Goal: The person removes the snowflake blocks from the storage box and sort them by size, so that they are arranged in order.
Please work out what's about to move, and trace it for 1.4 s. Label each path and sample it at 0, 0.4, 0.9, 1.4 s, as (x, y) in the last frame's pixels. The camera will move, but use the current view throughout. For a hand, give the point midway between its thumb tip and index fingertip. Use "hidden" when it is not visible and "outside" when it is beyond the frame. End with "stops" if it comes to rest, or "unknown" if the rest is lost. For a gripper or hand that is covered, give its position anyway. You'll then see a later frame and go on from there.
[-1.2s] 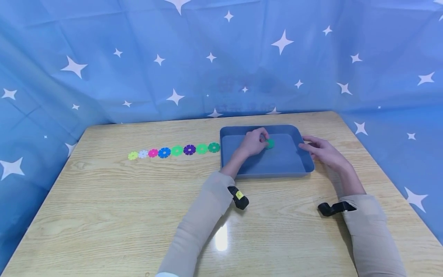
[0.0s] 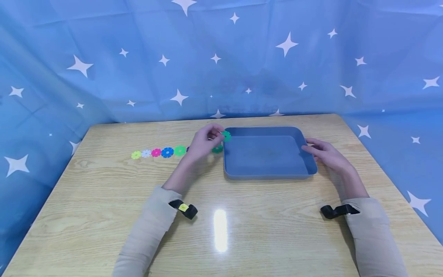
green snowflake block: (226, 136) (202, 138) (164, 142) (130, 150)
left hand: (229, 134) (205, 136) (168, 138) (132, 146)

